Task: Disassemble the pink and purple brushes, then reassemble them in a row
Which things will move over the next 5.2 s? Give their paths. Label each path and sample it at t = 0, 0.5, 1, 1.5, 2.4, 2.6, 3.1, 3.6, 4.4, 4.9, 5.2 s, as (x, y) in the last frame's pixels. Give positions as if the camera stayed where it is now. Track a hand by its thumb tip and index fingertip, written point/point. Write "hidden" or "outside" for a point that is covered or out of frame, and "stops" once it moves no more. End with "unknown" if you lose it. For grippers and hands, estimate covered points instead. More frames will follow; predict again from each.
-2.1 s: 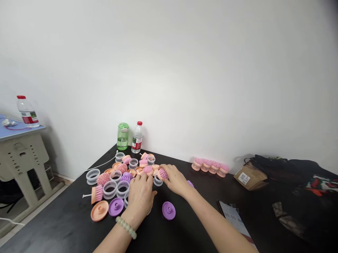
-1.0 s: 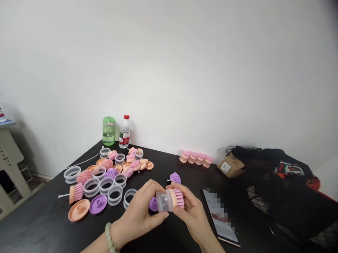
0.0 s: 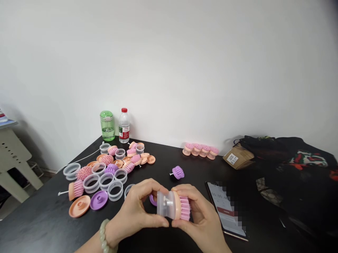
pink brush head: (182, 207) (181, 214) (181, 202) (177, 197) (169, 199) (161, 186) (144, 172) (116, 157) (128, 165) (150, 183) (151, 183)
clear brush body: (166, 204) (164, 208) (166, 201) (164, 197) (159, 203) (154, 193) (153, 181) (128, 161) (138, 167) (161, 188) (163, 189)
peach lid: (143, 160) (143, 160) (143, 160) (143, 160) (143, 160) (143, 160) (143, 160) (143, 160) (153, 163) (168, 190) (169, 192)
purple lid: (153, 200) (153, 200) (153, 200) hidden hidden hidden (156, 197) (162, 186) stops
left hand: (172, 228)/(168, 196) (163, 215)/(166, 200) (170, 219)/(171, 195) (166, 199)/(165, 191) (160, 204)/(170, 189) (161, 195)/(161, 180) (152, 176)/(147, 164) (124, 158)/(118, 154) (137, 164)/(131, 158) (161, 190)/(157, 178) (163, 192)/(157, 181)
right hand: (172, 223)/(176, 198) (173, 217)/(175, 206) (172, 208)/(174, 191) (169, 203)/(173, 187) (165, 207)/(167, 189) (168, 196)/(170, 183) (157, 207)/(155, 187) (151, 208)/(143, 195) (155, 168)/(152, 162) (166, 197)/(164, 180) (164, 198)/(167, 181)

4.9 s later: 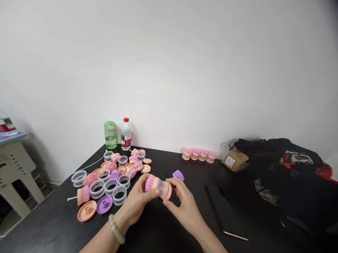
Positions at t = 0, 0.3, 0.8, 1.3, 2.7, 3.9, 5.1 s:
pink brush head: (152, 184) (153, 184) (154, 185) (157, 195) (158, 188) (181, 151) (181, 150)
clear brush body: (162, 189) (163, 189) (164, 192) (168, 198) (167, 189) (180, 156) (180, 154)
peach lid: (168, 191) (170, 192) (170, 192) (174, 199) (172, 189) (179, 158) (179, 156)
left hand: (162, 189)/(158, 180) (163, 191)/(158, 182) (164, 195)/(158, 187) (167, 211)/(163, 189) (167, 200)/(159, 181) (157, 186)/(154, 175) (133, 166)/(127, 161)
right hand: (167, 198)/(165, 182) (165, 198)/(167, 182) (167, 201)/(170, 185) (173, 191)/(166, 190) (169, 195)/(167, 179) (180, 158)/(183, 156) (149, 171)/(149, 166)

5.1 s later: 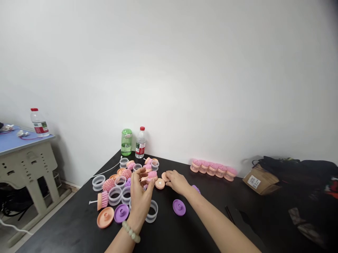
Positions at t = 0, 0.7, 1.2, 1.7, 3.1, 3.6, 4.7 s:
purple brush head: (196, 189) (196, 189) (196, 189) (202, 191) (195, 223) (194, 227) (197, 217)
clear brush body: (152, 211) (152, 211) (157, 205) (181, 207) (185, 218) (184, 222) (189, 215)
peach lid: (165, 176) (195, 208) (200, 212) (201, 211) hidden hidden hidden
left hand: (152, 176)/(146, 170) (164, 192)/(160, 182) (155, 211)/(157, 200) (180, 215)/(178, 195) (191, 211)/(188, 220) (187, 204)/(187, 219) (190, 231)/(190, 214)
right hand: (163, 182)/(164, 177) (195, 209)/(192, 203) (201, 207)/(199, 194) (200, 195)/(201, 185) (194, 231)/(193, 218) (194, 234)/(190, 220) (191, 221)/(194, 203)

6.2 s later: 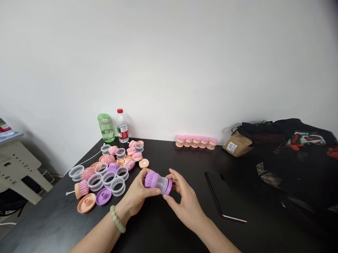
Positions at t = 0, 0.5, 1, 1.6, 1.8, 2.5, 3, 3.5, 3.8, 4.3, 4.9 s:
purple lid: (168, 187) (166, 185) (166, 186) (169, 187) (173, 192) (169, 186) (168, 188) (171, 173) (173, 168) (171, 145) (171, 144)
purple brush head: (152, 180) (150, 179) (150, 180) (152, 182) (155, 187) (152, 183) (153, 182) (165, 184) (175, 159) (173, 140) (172, 139)
clear brush body: (162, 184) (160, 182) (160, 183) (163, 185) (167, 189) (163, 185) (164, 186) (171, 171) (174, 165) (172, 143) (171, 142)
left hand: (163, 191)/(155, 177) (163, 189)/(154, 177) (164, 189)/(155, 179) (167, 193)/(156, 183) (170, 201)/(159, 181) (168, 194)/(156, 178) (164, 193)/(157, 177) (163, 193)/(160, 170) (159, 190)/(159, 169) (163, 195)/(159, 170) (167, 209)/(171, 191)
right hand: (168, 194)/(168, 171) (165, 192)/(165, 175) (165, 192)/(166, 175) (169, 192)/(167, 177) (174, 180)/(164, 182) (169, 188)/(167, 172) (166, 188)/(160, 180) (171, 193)/(163, 176) (175, 169)/(176, 161) (173, 145)/(175, 143) (148, 153)/(146, 148)

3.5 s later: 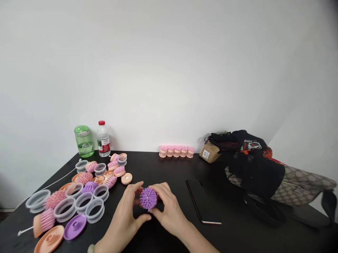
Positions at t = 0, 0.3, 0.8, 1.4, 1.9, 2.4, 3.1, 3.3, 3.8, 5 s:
purple lid: (155, 186) (157, 180) (155, 157) stops
purple brush head: (148, 198) (159, 171) (156, 151) stops
clear brush body: (155, 184) (158, 178) (156, 155) stops
pink brush head: (119, 171) (119, 171) (119, 171) (119, 171) (132, 167) (159, 188) (162, 189) (155, 197) (152, 198) (154, 205)
clear brush body: hidden hidden (102, 194) (102, 194) (102, 194) (117, 198) (141, 204) (143, 209) (142, 206) (142, 206)
peach lid: (126, 179) (126, 179) (126, 179) (126, 179) (133, 181) (136, 180) stops
left hand: (147, 210)/(144, 185) (143, 207)/(143, 184) (147, 212)/(142, 184) (151, 227)/(155, 205) (135, 206)/(139, 193) (110, 194)/(108, 185) (148, 212)/(140, 193) (155, 227)/(143, 195) (155, 221)/(146, 199) (145, 195)/(146, 201)
right hand: (155, 207)/(147, 190) (159, 181)/(160, 172) (157, 157)/(159, 154) (131, 167)/(130, 161) (129, 170)/(133, 164) (159, 190)/(158, 181) (162, 195)/(163, 180) (154, 204)/(156, 186) (151, 207)/(153, 189) (151, 213)/(149, 200)

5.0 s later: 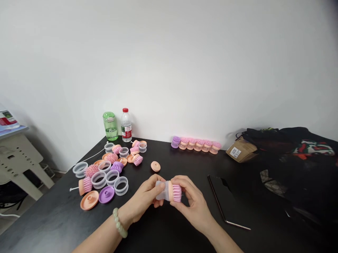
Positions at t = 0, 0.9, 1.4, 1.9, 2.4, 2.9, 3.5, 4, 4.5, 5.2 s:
peach lid: hidden hidden hidden hidden hidden hidden hidden (180, 184) (175, 188) (173, 193)
pink brush head: (175, 192) (176, 191) (177, 189) (178, 188) (177, 188) (177, 189) (170, 187) (155, 176) (155, 181) (156, 185)
clear brush body: (162, 190) (164, 190) (165, 188) (166, 188) (166, 188) (166, 188) (160, 191) (162, 184) (165, 184) (166, 190)
left hand: (167, 181)/(167, 187) (175, 201)/(168, 186) (170, 192)/(166, 184) (170, 194)/(166, 183) (171, 198)/(165, 183) (169, 187)/(166, 184) (164, 197)/(169, 178) (166, 189)/(158, 174) (168, 191)/(160, 179) (169, 190)/(161, 184)
right hand: (171, 199)/(170, 186) (171, 195)/(171, 187) (173, 194)/(172, 185) (173, 193)/(172, 183) (174, 193)/(173, 183) (173, 193)/(172, 183) (174, 192)/(174, 174) (178, 187)/(174, 176) (171, 196)/(174, 180) (171, 196)/(170, 183)

